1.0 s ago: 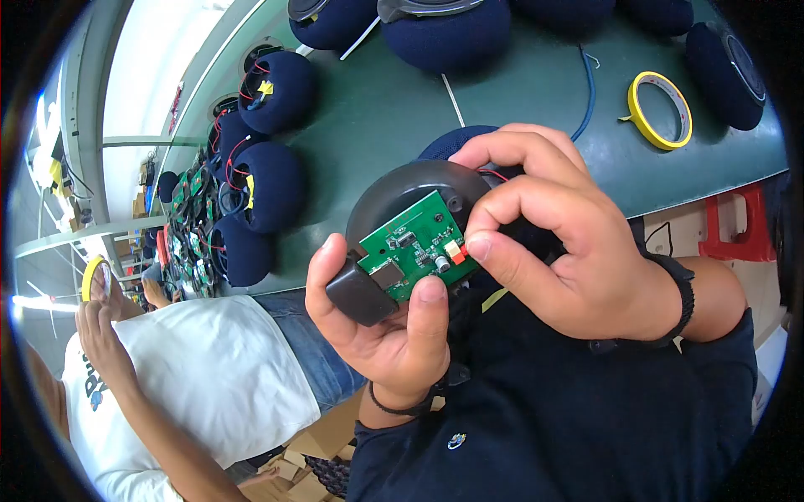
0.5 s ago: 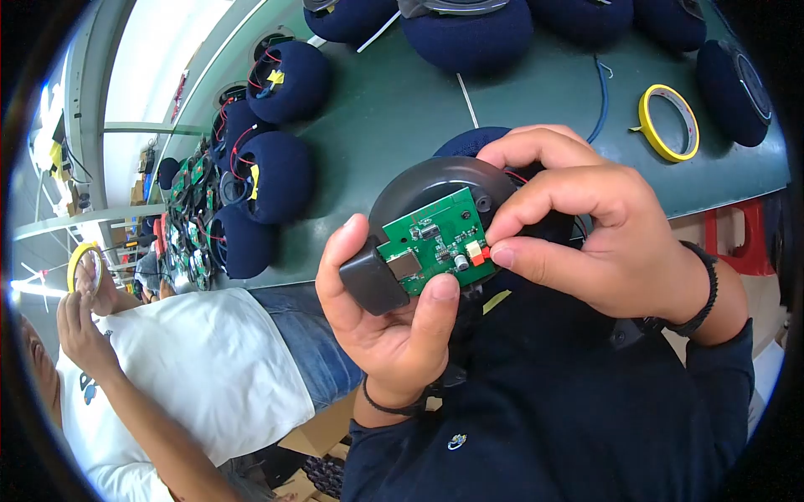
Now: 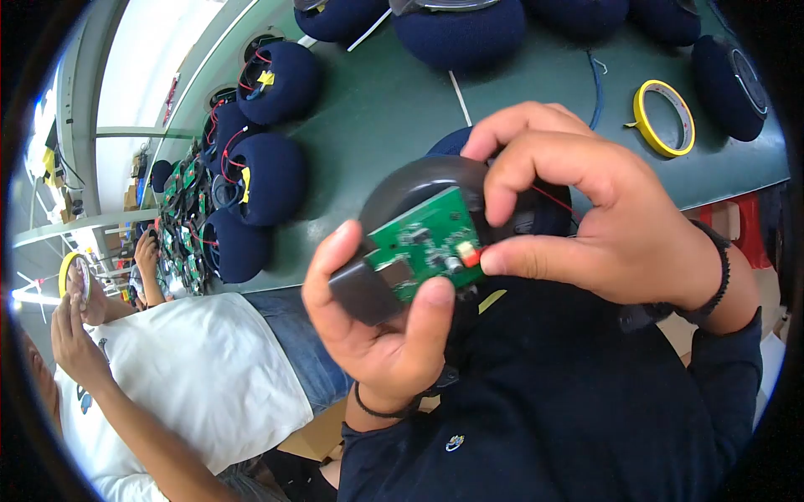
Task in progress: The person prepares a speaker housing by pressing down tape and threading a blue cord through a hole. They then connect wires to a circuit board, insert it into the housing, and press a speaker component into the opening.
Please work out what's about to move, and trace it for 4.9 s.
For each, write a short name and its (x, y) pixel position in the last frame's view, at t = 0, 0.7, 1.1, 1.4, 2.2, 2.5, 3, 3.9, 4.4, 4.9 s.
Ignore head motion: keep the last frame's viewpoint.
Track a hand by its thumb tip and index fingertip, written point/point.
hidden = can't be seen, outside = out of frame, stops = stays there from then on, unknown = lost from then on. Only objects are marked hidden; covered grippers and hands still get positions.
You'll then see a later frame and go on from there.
black round cover with green circuit board: (425, 235) (392, 256) (391, 257) (387, 259) (391, 236) (391, 228) (397, 228) (409, 233) (411, 234) (416, 225)
red wire with white connector: (551, 198) (537, 171) (504, 171) (539, 192) (479, 251) (470, 257) (452, 243) (452, 247) (458, 247) (500, 203)
red wire with red connector: (480, 256) (457, 255) (458, 256) (458, 257) (446, 245) (447, 242) hidden hidden hidden hidden
left hand: (434, 293)/(316, 231) (392, 299)/(304, 247) (391, 302)/(304, 252) (387, 303)/(302, 251) (398, 281)/(300, 228) (402, 279)/(304, 221) (402, 279)/(303, 221) (408, 278)/(314, 218) (416, 281)/(326, 212) (422, 278)/(329, 205)
right hand: (506, 264)/(513, 226) (564, 205)/(556, 178) (535, 211)/(515, 187) (598, 211)/(574, 207) (497, 254)/(460, 243) (497, 262)/(478, 258) (495, 241)/(479, 228) (485, 246)/(484, 231) (480, 261)/(487, 238) (487, 255)/(487, 226)

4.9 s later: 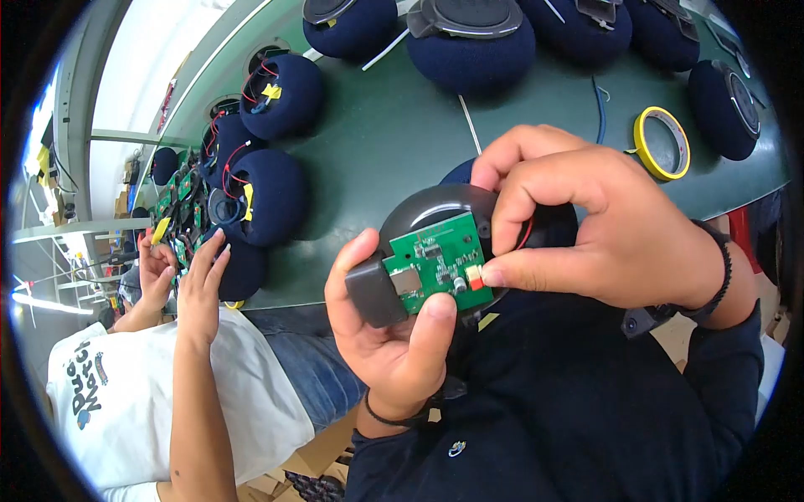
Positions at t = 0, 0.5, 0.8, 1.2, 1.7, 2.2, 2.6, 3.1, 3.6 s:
black round cover with green circuit board: (440, 254) (418, 311) (509, 351) (511, 298) (511, 292) (508, 278) (496, 273) (519, 259) (501, 249)
red wire with white connector: (524, 235) (509, 245) (523, 231) (531, 217) (539, 202) (518, 198) (522, 205) hidden hidden
blue cord loop: (470, 200) (470, 200) (470, 200) (470, 200) (494, 214) (501, 172) (501, 173) (507, 167) (503, 163)
left hand: (445, 305)/(351, 232) (422, 343)/(313, 294) (493, 369)/(469, 377) (497, 314)/(484, 295) (472, 230)/(490, 188) (496, 144)/(489, 150) (492, 138)/(493, 143) stops
right hand: (509, 284)/(511, 256) (559, 296)/(542, 236) (560, 286)/(545, 234) (551, 334)/(522, 276) (552, 301)/(526, 294) (555, 304)/(532, 274) (536, 332)/(530, 307) (555, 317)/(562, 305) (511, 312)/(511, 260)

